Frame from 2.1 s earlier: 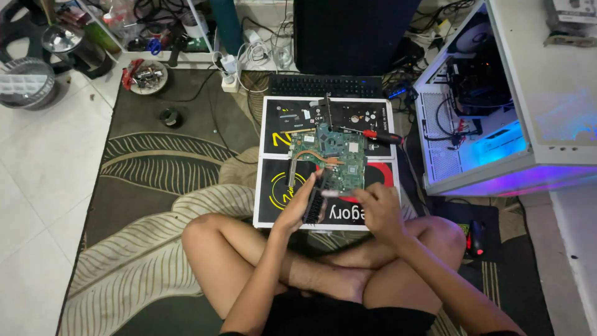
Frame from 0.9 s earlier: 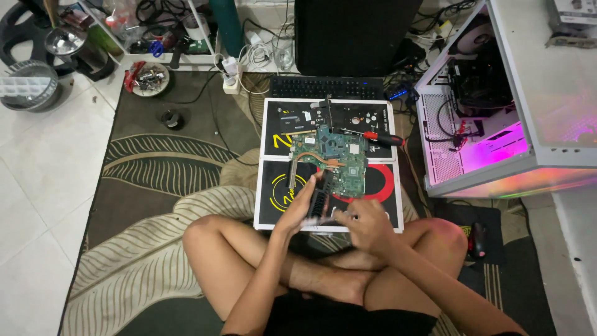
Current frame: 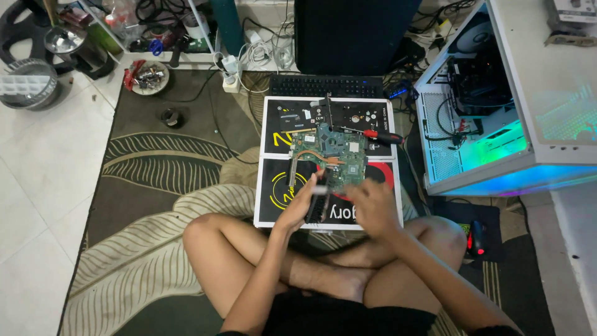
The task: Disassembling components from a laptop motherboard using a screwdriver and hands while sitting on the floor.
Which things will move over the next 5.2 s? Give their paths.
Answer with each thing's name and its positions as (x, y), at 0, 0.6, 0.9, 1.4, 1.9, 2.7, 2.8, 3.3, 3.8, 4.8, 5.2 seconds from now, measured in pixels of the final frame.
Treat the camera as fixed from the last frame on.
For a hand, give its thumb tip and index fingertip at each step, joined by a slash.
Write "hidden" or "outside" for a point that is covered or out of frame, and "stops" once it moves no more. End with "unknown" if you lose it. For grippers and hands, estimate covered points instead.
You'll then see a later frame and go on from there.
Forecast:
black finned heatsink: (317, 199) (317, 200) (316, 201) (318, 199) (315, 201) (313, 181) (314, 187) (322, 212) stops
red and white toothbrush: (340, 190) (342, 193) (349, 192) (330, 223) (362, 176) (369, 176) (368, 177) (353, 221) (353, 213) (353, 215) (330, 230)
left hand: (314, 175)/(327, 171) (310, 175)/(327, 171) (310, 174)/(327, 170) (313, 174)/(328, 170) (310, 175)/(324, 170) (327, 195)/(320, 173) (330, 198)/(324, 177) (338, 217)/(332, 201) (331, 216)/(332, 202) stops
right hand: (357, 198)/(347, 193) (357, 200)/(346, 190) (361, 197)/(356, 192) (348, 222)/(334, 216) (373, 183)/(365, 179) (373, 186)/(372, 180) (373, 189)/(373, 182) (360, 238)/(357, 221) (364, 228)/(360, 221) (364, 233)/(361, 217) (347, 245)/(341, 230)

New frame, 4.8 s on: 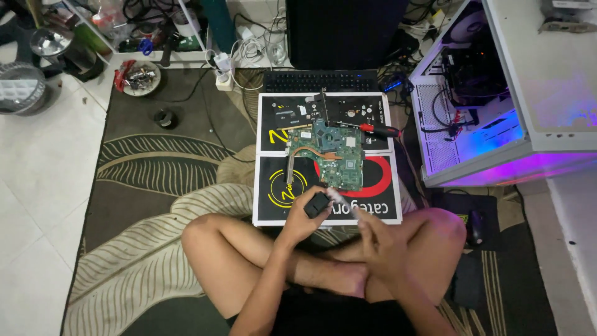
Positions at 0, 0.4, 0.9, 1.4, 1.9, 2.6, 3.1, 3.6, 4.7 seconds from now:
black finned heatsink: (316, 204) (318, 203) (316, 204) (316, 204) (316, 204) (317, 203) (312, 191) (320, 188) (315, 192)
red and white toothbrush: (351, 208) (328, 224) (343, 209) (344, 209) (345, 206) (346, 207) (378, 167) (380, 160) (378, 175)
left hand: (328, 212)/(327, 196) (328, 213)/(327, 197) (326, 212)/(326, 194) (328, 211)/(327, 196) (328, 211)/(329, 196) (328, 211)/(329, 194) (333, 196)/(313, 189) (320, 182)/(311, 166) (308, 169)/(306, 167)
right hand: (362, 226)/(359, 210) (345, 239)/(339, 224) (357, 227)/(352, 212) (358, 227)/(352, 213) (358, 226)/(354, 209) (361, 225)/(355, 210) (379, 180)/(380, 177) (379, 170)/(380, 167) (389, 166)/(397, 191)

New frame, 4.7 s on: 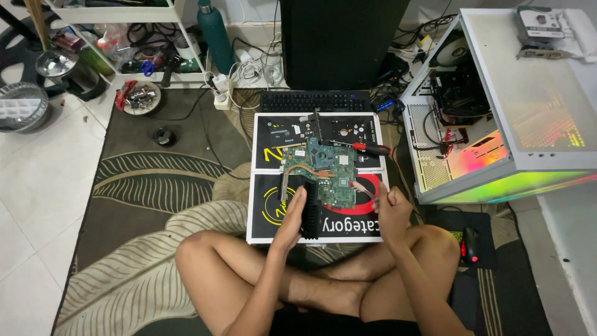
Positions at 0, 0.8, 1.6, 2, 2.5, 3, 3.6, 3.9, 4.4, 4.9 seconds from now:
red and white toothbrush: (370, 194) (367, 197) (361, 204) (362, 202) (360, 190) (347, 207) (332, 222) (330, 226) (325, 242) (331, 229)
left hand: (302, 188)/(301, 186) (301, 190)/(301, 187) (303, 188)/(301, 186) (302, 190)/(302, 186) (307, 190)/(308, 187) (309, 189)/(311, 189) (306, 196)/(321, 197) stops
right hand: (381, 185)/(389, 209) (375, 188)/(387, 211) (374, 190)/(384, 187) (377, 190)/(385, 176) (371, 193)/(366, 190) (357, 220)/(353, 209) (359, 233)/(345, 225) (357, 240)/(344, 227) (348, 247)/(346, 242) (352, 241)/(339, 227)

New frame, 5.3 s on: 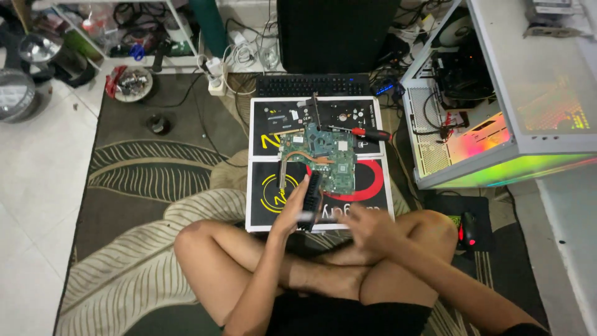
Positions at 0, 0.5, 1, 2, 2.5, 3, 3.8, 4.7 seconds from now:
red and white toothbrush: (326, 219) (323, 224) (338, 186) (324, 217) (345, 179) (334, 200) (324, 225) (332, 201)
left hand: (306, 178)/(317, 187) (305, 176)/(317, 189) (305, 177)/(319, 190) (309, 177)/(319, 178) (310, 178)/(323, 178) (305, 179)/(318, 185) (298, 171)/(313, 184) (304, 178)/(310, 177)
right hand: (352, 224)/(337, 213) (348, 230)/(338, 225) (361, 201)/(345, 188) (350, 231)/(333, 213) (363, 192)/(353, 179) (361, 210)/(340, 197) (348, 230)/(338, 219) (353, 215)/(341, 205)

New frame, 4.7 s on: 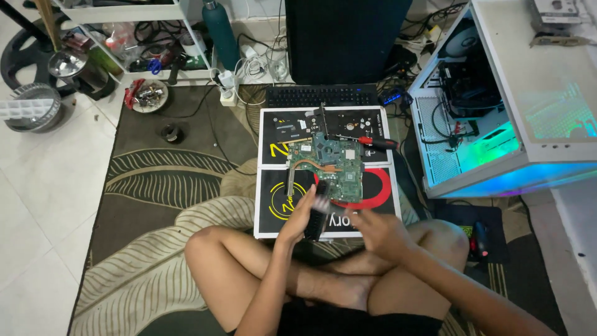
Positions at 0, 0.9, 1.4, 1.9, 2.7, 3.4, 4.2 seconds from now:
black finned heatsink: (317, 211) (316, 211) (317, 210) (317, 211) (312, 214) (317, 209) (320, 199)
red and white toothbrush: (339, 211) (351, 190) (331, 230) (343, 204) (341, 196) (358, 178) (360, 186)
left hand: (311, 188)/(317, 188) (318, 188)/(325, 187) (310, 189)/(317, 187) (312, 186)/(316, 184) (309, 185)/(322, 202) (320, 200)/(321, 191) (332, 214)/(329, 200)
right hand: (359, 226)/(348, 215) (372, 205)/(364, 191) (345, 256)/(345, 226) (363, 218)/(357, 213) (362, 210)/(354, 198) (369, 192)/(365, 189) (367, 200)/(364, 194)

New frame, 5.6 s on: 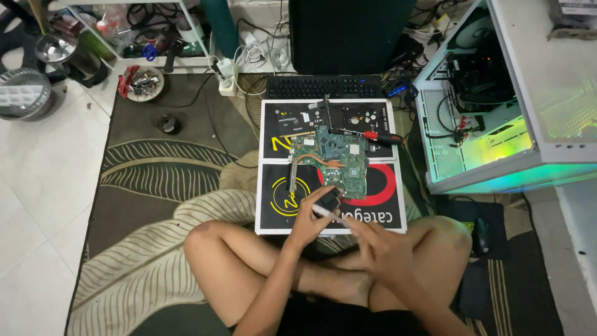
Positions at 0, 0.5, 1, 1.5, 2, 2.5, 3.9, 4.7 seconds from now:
black finned heatsink: (327, 202) (323, 203) (317, 195) (316, 197) (328, 202) (322, 204) (326, 205) (328, 207)
red and white toothbrush: (339, 218) (380, 184) (362, 193) (362, 191) (361, 208) (345, 212) (355, 196) (342, 202)
left hand: (338, 215)/(337, 187) (339, 210)/(337, 190) (329, 198)/(319, 184) (318, 188)/(320, 177) (319, 180)/(336, 194) (313, 180)/(332, 194) (323, 182)/(338, 195) (321, 182)/(336, 194)
right hand: (364, 239)/(348, 218) (385, 199)/(381, 190) (368, 204)/(366, 198) (370, 202)/(368, 198) (371, 213)/(365, 205) (352, 212)/(363, 213) (362, 198)/(366, 197) (352, 205)/(356, 204)

